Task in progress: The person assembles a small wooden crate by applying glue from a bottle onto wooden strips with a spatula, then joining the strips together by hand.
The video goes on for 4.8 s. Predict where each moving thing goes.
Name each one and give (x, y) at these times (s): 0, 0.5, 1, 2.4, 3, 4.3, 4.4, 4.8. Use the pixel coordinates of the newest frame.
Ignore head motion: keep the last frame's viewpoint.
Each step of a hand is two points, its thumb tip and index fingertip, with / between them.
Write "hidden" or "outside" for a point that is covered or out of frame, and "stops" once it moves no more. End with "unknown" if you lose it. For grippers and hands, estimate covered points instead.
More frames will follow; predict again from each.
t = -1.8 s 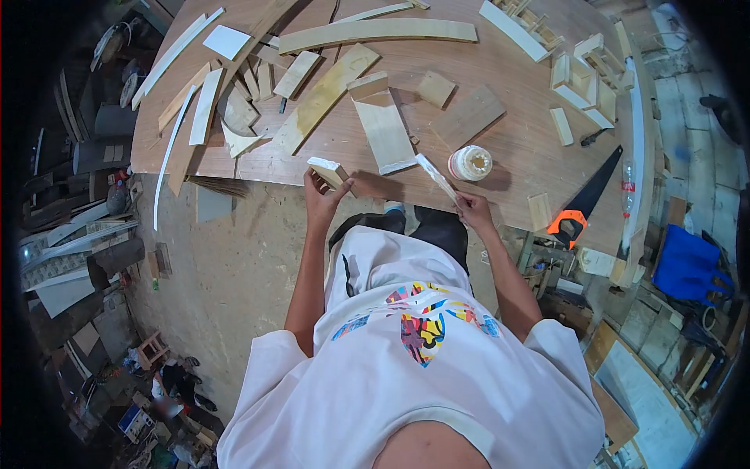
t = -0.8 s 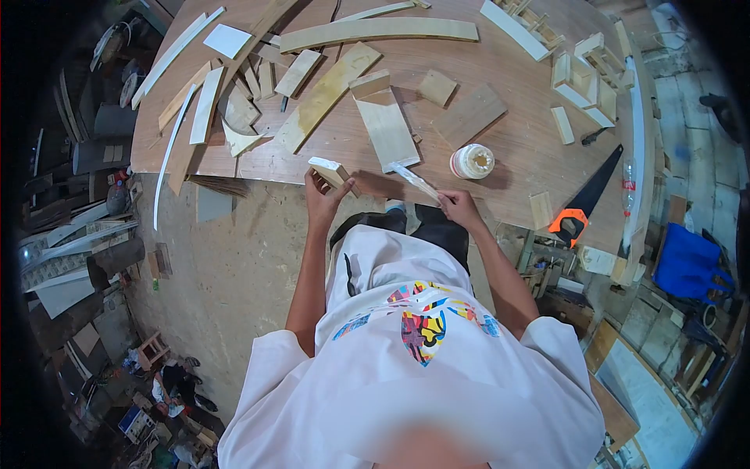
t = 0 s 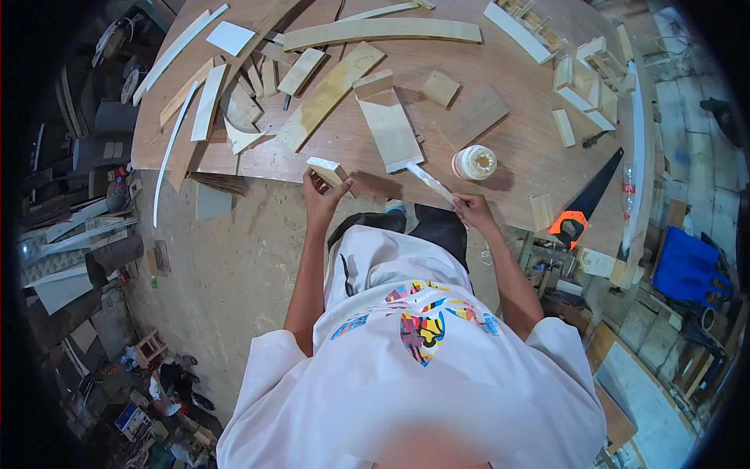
wooden glue spatula: (431, 183) (423, 179) (439, 179) (498, 164) hidden (502, 163) stops
small wooden block: (327, 172) (329, 172) (335, 169) (327, 165) (316, 166) (409, 150) (407, 156) (401, 163)
left hand: (351, 182)/(319, 165) (353, 182)/(321, 165) (359, 179)/(328, 161) (349, 174)/(320, 157) (341, 175)/(312, 160) (324, 178)/(335, 179) (313, 182)/(323, 181) (310, 184)/(320, 182)
right hand: (453, 199)/(447, 200) (442, 194)/(437, 193) (456, 196)/(450, 195) (523, 169)/(523, 169) (430, 177)/(419, 156) (428, 152)/(420, 140) (424, 156)/(415, 145) (422, 165)/(411, 153)

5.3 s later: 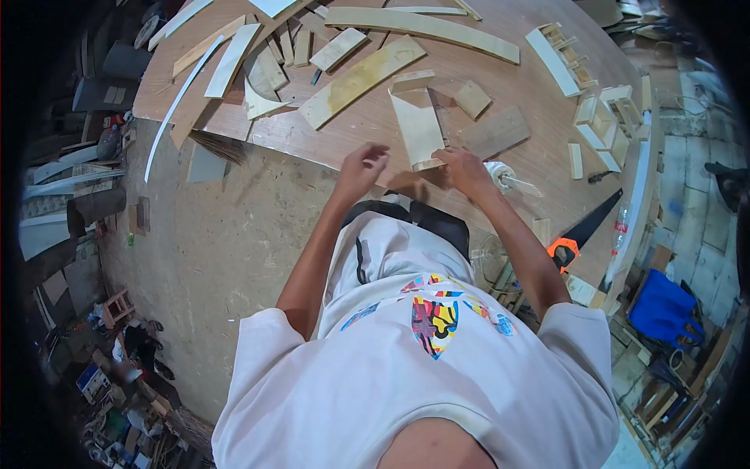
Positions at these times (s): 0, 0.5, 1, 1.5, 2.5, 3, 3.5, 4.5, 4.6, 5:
left hand: (383, 159)/(385, 147) (430, 155)/(429, 142) (431, 167)/(434, 158) (428, 167)/(436, 160) (433, 167)/(436, 156) (434, 167)/(435, 158) (427, 173)/(425, 168) (427, 172)/(425, 168) (427, 172)/(426, 167) (430, 185)/(421, 140)
right hand: (446, 168)/(437, 157) (480, 164)/(467, 137) (459, 160)/(450, 152) (460, 165)/(455, 160) (464, 162)/(455, 156) (454, 167)/(449, 161) (450, 163)/(446, 160) (450, 162)/(446, 160) (450, 163)/(447, 161) (496, 181)/(501, 139)

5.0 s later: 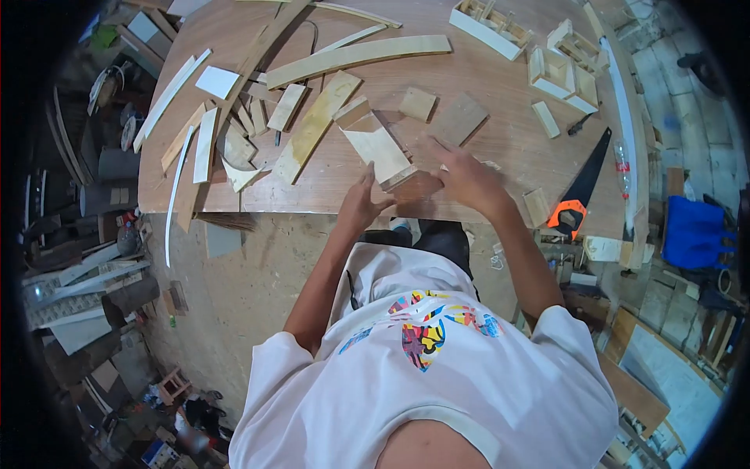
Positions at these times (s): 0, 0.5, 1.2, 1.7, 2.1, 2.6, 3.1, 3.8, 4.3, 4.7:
small wooden block: (398, 178) (398, 178) (400, 176) (398, 177) (398, 178) (398, 178) (398, 177) (396, 175) (403, 181) (389, 191)
left hand: (394, 200)/(371, 162) (359, 179)/(346, 182) (380, 187)/(359, 173) (382, 193)/(357, 177) (382, 195)/(358, 174) (382, 193)/(358, 174) (384, 192)/(358, 177) (349, 165)/(357, 168) (342, 158)/(357, 159) (334, 157)/(350, 161)
right hand: (438, 174)/(426, 133) (425, 213)/(424, 201) (413, 185)/(430, 159) (403, 177)/(425, 156) (404, 176)/(424, 159) (403, 175)/(421, 161) (404, 176)/(420, 162) (400, 133)/(403, 122) (382, 142)/(388, 144) (379, 145)/(387, 144)

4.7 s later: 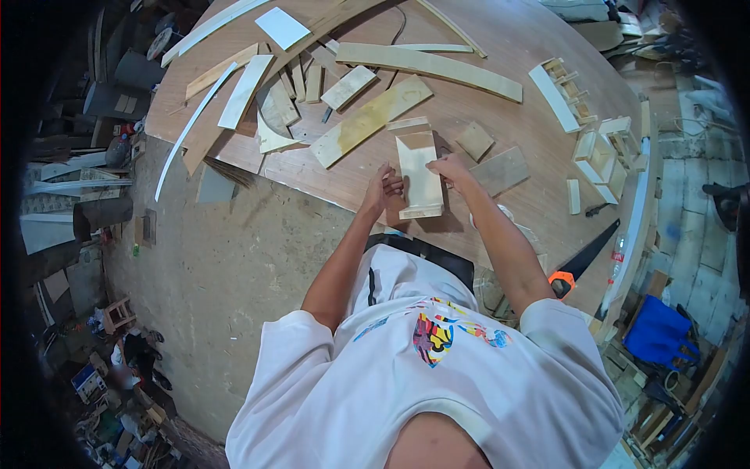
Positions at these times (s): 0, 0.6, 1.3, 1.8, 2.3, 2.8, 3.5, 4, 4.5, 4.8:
small wooden block: (421, 212) (418, 211) (454, 223) (486, 232) (547, 248) (600, 241) hidden hidden hidden hidden
white-backed wooden board with an end piece: (420, 171) (423, 168) (443, 127) (479, 149) (547, 170) (621, 181) (579, 201) (573, 202) stops
left hand: (384, 162)/(393, 168) (388, 165)/(398, 170) (448, 133)/(432, 127) (474, 147)/(459, 145) (541, 169)/(521, 161) (502, 172)/(494, 166) (391, 213)/(359, 180) unknown
right hand: (427, 165)/(435, 167) (429, 163)/(436, 156) (452, 153)/(463, 142) (495, 167)/(497, 130) (554, 198)/(535, 133) (612, 197)/(621, 160) (563, 203)/(595, 195) (557, 203)/(589, 197) (559, 204)/(591, 200) (563, 209)/(591, 206)

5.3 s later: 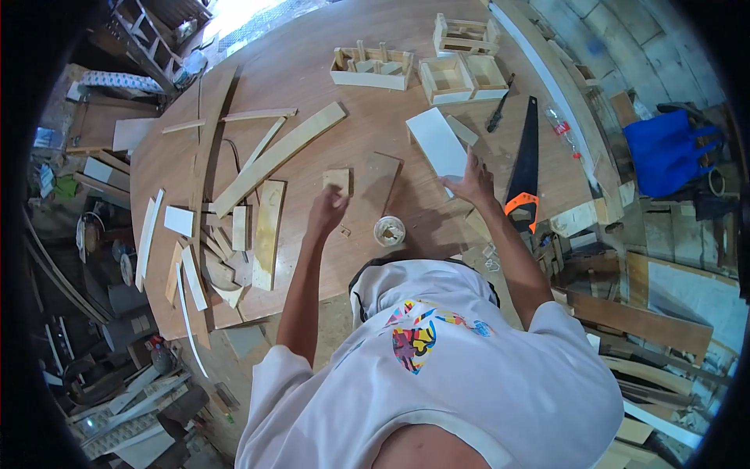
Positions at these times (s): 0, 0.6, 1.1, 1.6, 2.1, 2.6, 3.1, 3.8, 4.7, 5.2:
small wooden block: hidden hidden hidden hidden hidden hidden hidden (500, 199) (482, 224) (473, 206)
white-backed wooden board with an end piece: (441, 149) (443, 145) (458, 148) (461, 148) (459, 147) (458, 148) (460, 155) (461, 152) (445, 172) (432, 166)
left hand: (348, 197)/(340, 190) (405, 151)/(433, 114) (419, 155)/(444, 121) (432, 163)/(442, 120) (416, 166)/(424, 114) (418, 158)/(429, 114) (416, 161)/(427, 119) (416, 134)/(417, 123) (388, 158)/(399, 124) (378, 182)/(387, 122)
right hand: (443, 180)/(473, 146) (450, 180)/(473, 141) (475, 176)/(479, 130) (475, 164)/(487, 128) (496, 175)/(506, 144) (487, 180)/(493, 136) (495, 183)/(496, 135) (507, 170)/(496, 146) (491, 206)/(486, 165) (485, 207)/(477, 147)

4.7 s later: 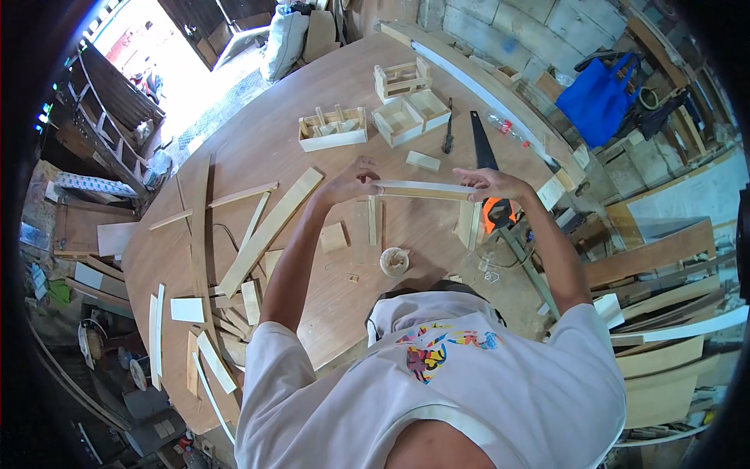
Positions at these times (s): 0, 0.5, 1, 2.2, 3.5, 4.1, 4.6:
small wooden block: (469, 222) (456, 210) hidden hidden hidden (480, 99) (480, 99)
white-backed wooden board with an end piece: (425, 189) (414, 188) (445, 156) (472, 70) (464, 75) (468, 71) (468, 71)
left hand: (378, 191)/(377, 164) (375, 212)/(368, 162) (408, 182)/(405, 139) (443, 76)/(453, 54) (437, 77)/(449, 60) (440, 78)/(452, 59) (430, 82)/(432, 60)
right hand: (470, 201)/(455, 173) (466, 205)/(443, 161) (481, 183)/(468, 145) (490, 93)/(494, 72) (475, 97)/(483, 79) (486, 138)/(496, 128) (481, 164)/(500, 158)

